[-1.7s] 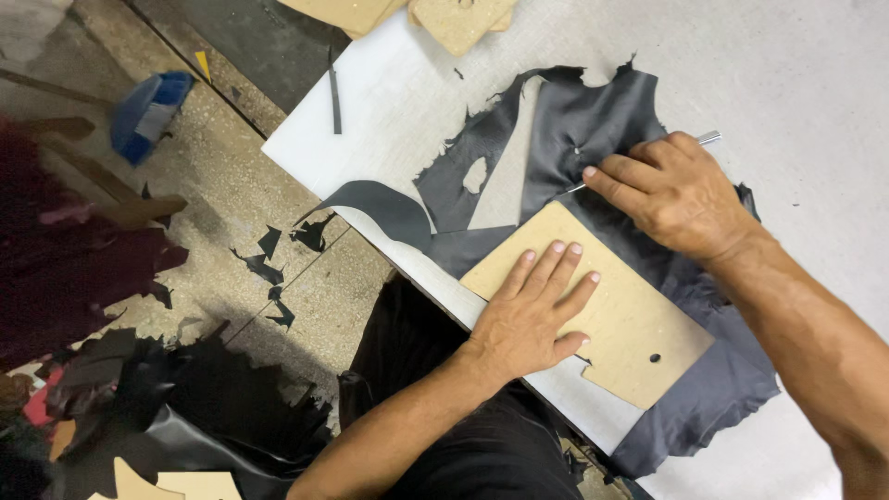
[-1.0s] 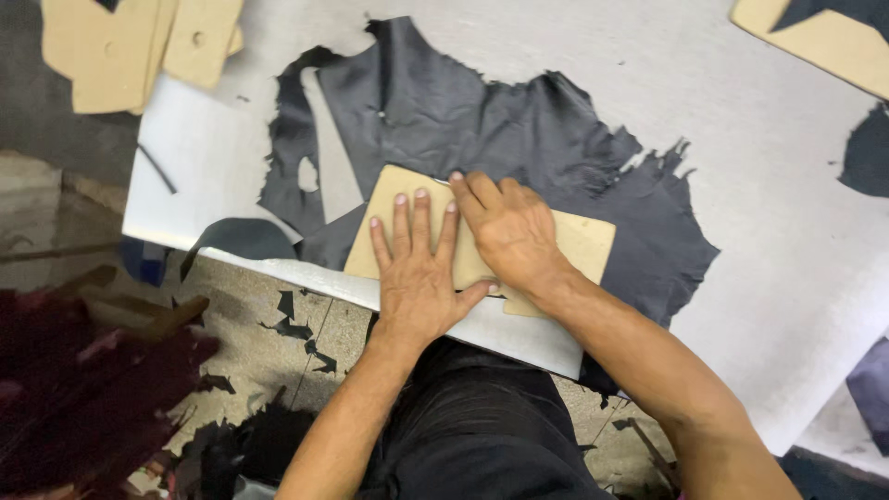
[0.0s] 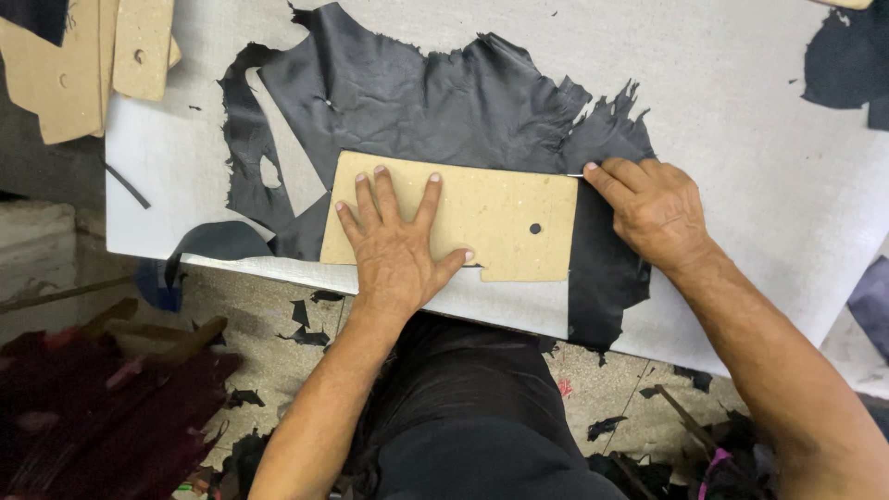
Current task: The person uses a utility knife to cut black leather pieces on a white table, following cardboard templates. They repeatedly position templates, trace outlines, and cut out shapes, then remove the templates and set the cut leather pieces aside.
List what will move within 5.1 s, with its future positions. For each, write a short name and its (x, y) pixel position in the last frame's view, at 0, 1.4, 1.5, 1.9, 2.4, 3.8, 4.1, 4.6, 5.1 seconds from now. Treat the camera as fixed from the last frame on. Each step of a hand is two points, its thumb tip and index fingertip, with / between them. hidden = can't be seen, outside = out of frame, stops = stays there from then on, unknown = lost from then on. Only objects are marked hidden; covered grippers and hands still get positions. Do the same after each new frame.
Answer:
silver utility knife: (618, 181) (638, 294) (635, 288) (602, 291) (566, 297) (559, 303) (591, 293) (587, 255) (564, 207)
left hand: (470, 255)/(431, 176) (533, 264)/(542, 205) (533, 262)/(543, 201) (524, 263)/(536, 197) (526, 250)/(540, 183) (529, 243)/(542, 175) (515, 256)/(527, 191) (510, 269)/(508, 199) (518, 268)/(515, 198)
right hand: (619, 188)/(590, 169) (636, 297)/(643, 279) (632, 292)/(639, 277) (597, 299)/(605, 275) (560, 306)/(565, 283) (556, 307)/(555, 283) (581, 304)/(585, 283) (575, 264)/(583, 242) (557, 222)/(564, 200)

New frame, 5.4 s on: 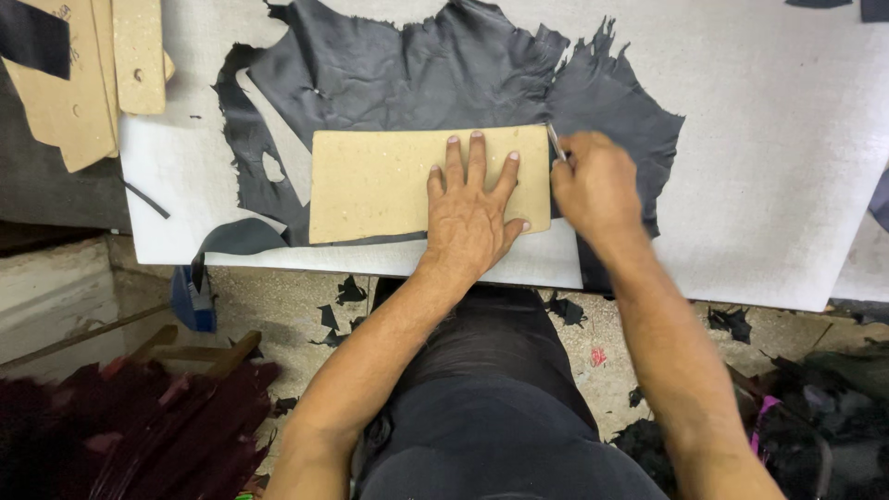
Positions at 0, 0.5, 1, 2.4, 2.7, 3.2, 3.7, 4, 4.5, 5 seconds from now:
rectangular cardboard template with hole and notch: (431, 182) (431, 182) (409, 218) (149, 88) stops
silver utility knife: (560, 151) (557, 167) (573, 226) (818, 140) (818, 140) (818, 140) (818, 140) (818, 140) (818, 140) hidden
black leather panel with notch: hidden hidden (469, 163) (514, 163) (527, 165) (480, 150) (505, 162) (518, 169) (538, 179) outside
dark matte rectangular leather piece: hidden hidden hidden outside outside (627, 131) (532, 150) (537, 154) (532, 169) outside
left hand: (526, 227)/(513, 154) (525, 230)/(517, 155) (432, 233)/(415, 157) (442, 139)/(416, 120) (466, 165)/(452, 130) (527, 152)/(508, 123) (435, 132)/(408, 84) (437, 167)/(412, 139) (431, 181)/(409, 174) outside
right hand: (563, 158)/(564, 140) (554, 190)/(556, 174) (560, 233)/(573, 219) outside outside (579, 247)/(560, 236) (531, 250)/(525, 201) (547, 254)/(543, 211) (608, 181)/(630, 178) outside

